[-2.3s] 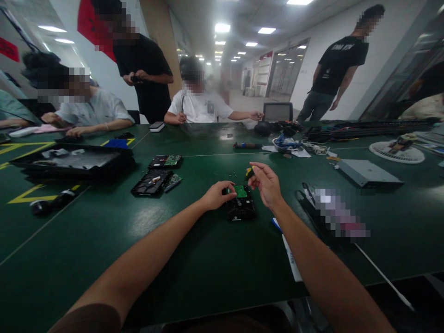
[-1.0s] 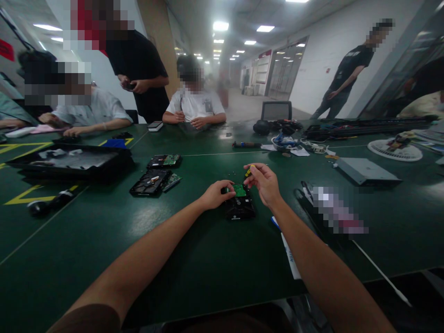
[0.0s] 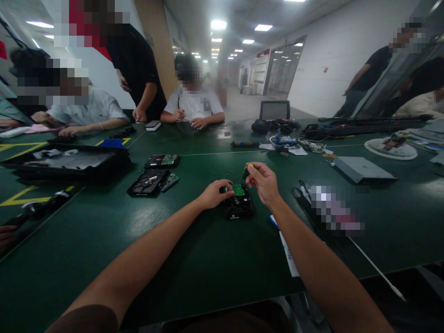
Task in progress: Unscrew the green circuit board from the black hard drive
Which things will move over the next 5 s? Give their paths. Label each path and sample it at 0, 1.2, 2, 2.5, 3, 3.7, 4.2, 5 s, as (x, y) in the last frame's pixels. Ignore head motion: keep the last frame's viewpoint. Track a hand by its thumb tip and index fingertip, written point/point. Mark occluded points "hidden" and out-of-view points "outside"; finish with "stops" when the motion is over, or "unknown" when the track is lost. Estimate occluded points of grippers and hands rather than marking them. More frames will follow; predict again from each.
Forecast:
right hand: (249, 167)/(248, 165) (252, 165)/(251, 166) (251, 166)/(248, 164) (248, 169)/(252, 164) (243, 175)/(246, 167) (245, 175)/(247, 162) stops

